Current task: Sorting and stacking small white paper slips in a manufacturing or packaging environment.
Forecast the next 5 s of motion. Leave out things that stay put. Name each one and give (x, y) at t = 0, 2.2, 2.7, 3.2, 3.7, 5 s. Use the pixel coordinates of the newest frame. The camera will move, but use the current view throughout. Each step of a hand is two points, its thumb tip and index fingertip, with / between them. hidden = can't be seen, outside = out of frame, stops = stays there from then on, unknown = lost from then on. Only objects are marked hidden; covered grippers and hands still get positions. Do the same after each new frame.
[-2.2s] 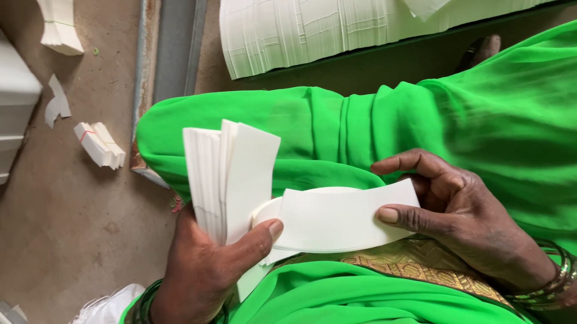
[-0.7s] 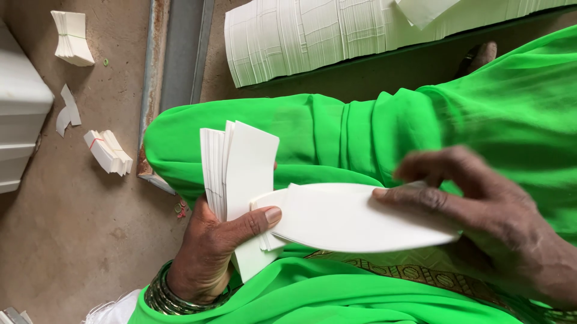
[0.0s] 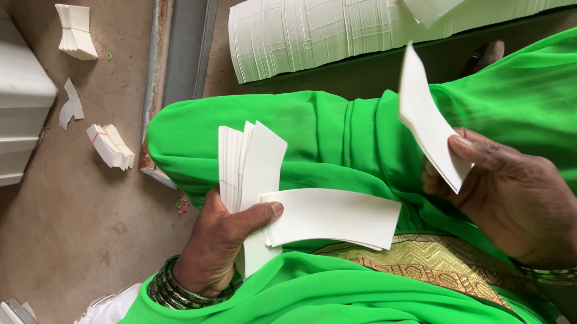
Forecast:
thick bundle of white paper slips: (251, 180) hidden hidden (344, 126) (302, 74) (334, 43)
thin stack of white paper slips: (431, 121) outside outside outside outside outside
right hand: (462, 135)/(428, 143) outside outside outside outside outside

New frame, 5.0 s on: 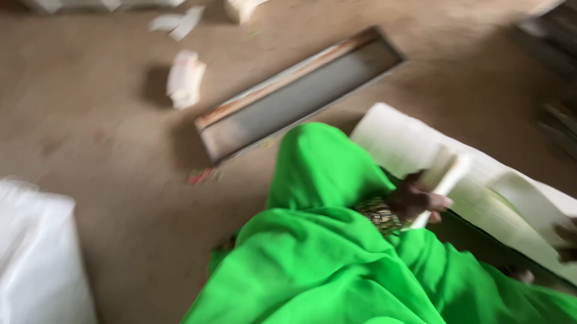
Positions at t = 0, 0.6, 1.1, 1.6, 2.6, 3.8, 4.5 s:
thick bundle of white paper slips: (442, 184) (478, 217) (490, 206) (501, 195) (504, 213) (510, 295) (492, 287)
yellow-green rubber band: hidden hidden (255, 146) hidden hidden outside outside
left hand: (445, 215)/(450, 193) (430, 230)/(435, 220) (346, 156)/(339, 151) (269, 143)/(268, 141) (495, 224)/(484, 216) (495, 221)/(533, 196) (509, 322)/(508, 264)
right hand: (518, 165)/(536, 151) (482, 241)/(515, 198) unknown

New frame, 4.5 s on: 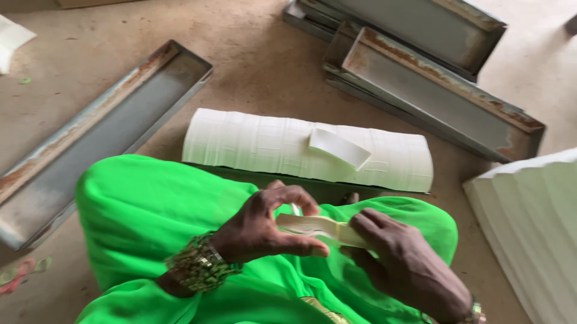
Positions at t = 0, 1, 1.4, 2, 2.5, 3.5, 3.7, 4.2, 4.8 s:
thick bundle of white paper slips: (325, 230) (31, 140) outside hidden hidden hidden hidden hidden hidden
thin stack of white paper slips: (339, 148) (339, 148) (339, 148) (349, 142) (326, 138) (320, 137) (315, 136) stops
left hand: (320, 255)/(313, 209) (23, 144)/(24, 150) outside (286, 266)/(313, 243) (324, 147)/(321, 117) (306, 135)/(305, 125) (316, 137)/(311, 130) (296, 129)/(296, 119) (310, 115)/(306, 114)

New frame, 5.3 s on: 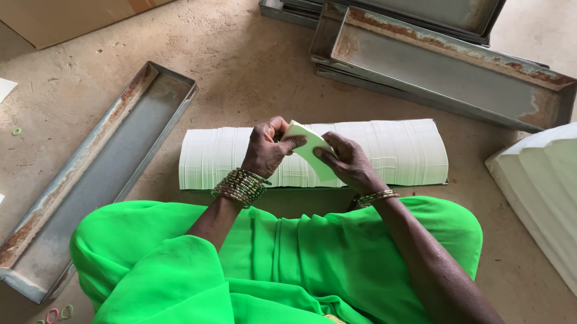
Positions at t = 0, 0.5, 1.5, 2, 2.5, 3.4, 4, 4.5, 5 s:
thin stack of white paper slips: (311, 149) (313, 144) (240, 122) (242, 124) (301, 139) (303, 140) (465, 139) (313, 149) (312, 150)
left hand: (303, 137)/(294, 138) (288, 150)/(288, 146) (238, 139)/(227, 137) (239, 140)/(230, 137) (278, 143)/(274, 138) (300, 137)/(293, 134) (171, 155)/(160, 148) (309, 162)/(304, 143) (287, 159)/(290, 153)
right hand: (315, 151)/(319, 150) (332, 146)/(332, 141) (428, 149)/(439, 151) (428, 147)/(440, 149) (338, 148)/(359, 108) (302, 146)/(307, 139) (471, 127)/(477, 129) (328, 154)/(320, 144) (332, 155)/(330, 147)

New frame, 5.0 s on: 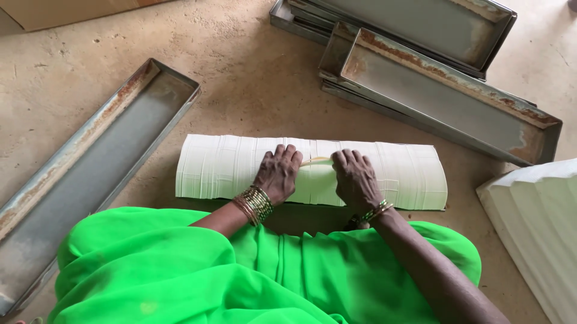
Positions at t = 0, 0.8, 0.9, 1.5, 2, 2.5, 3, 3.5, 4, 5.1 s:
thin stack of white paper slips: (316, 162) (336, 175) (329, 181) (327, 186) (312, 162) (313, 163) (323, 184) (310, 162) stops
left hand: (290, 169)/(293, 163) (327, 188)/(320, 185) (319, 190)/(315, 191) (319, 188)/(323, 187) (285, 168)/(291, 158) (289, 159)/(289, 158) (310, 171)/(307, 168) (280, 163)/(286, 155) (282, 162)/(288, 153) (283, 160)/(289, 150)
right hand: (337, 169)/(336, 160) (350, 172)/(337, 164) (337, 182)/(331, 175) (340, 181)/(336, 177) (332, 169)/(330, 161) (337, 169)/(339, 161) (338, 189)/(336, 186) (334, 172)/(336, 159) (344, 165)/(338, 156) (328, 171)/(328, 159)

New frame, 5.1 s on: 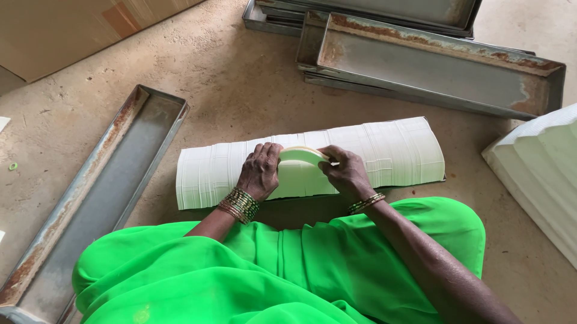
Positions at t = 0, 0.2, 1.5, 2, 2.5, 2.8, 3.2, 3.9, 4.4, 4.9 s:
thin stack of white paper slips: (301, 156) (304, 156) (304, 151) (300, 146) (312, 140) (312, 155) (310, 160) (311, 143) (304, 145) (306, 139)
left hand: (275, 160)/(278, 150) (276, 161)/(279, 151) (275, 161)/(278, 152) (286, 152)/(281, 152) (283, 146)/(277, 142) (299, 163)/(297, 155) (304, 173)/(305, 153) (278, 154)/(279, 144) (284, 152)/(277, 149) (283, 151)/(280, 149)
right hand: (320, 164)/(319, 152) (330, 165)/(331, 135) (324, 159)/(330, 132) (322, 145)/(331, 142) (344, 144)/(345, 142) (330, 155)/(329, 154) (327, 158)/(327, 154) (341, 143)/(345, 139) (332, 148)/(341, 137) (334, 144)/(329, 124)

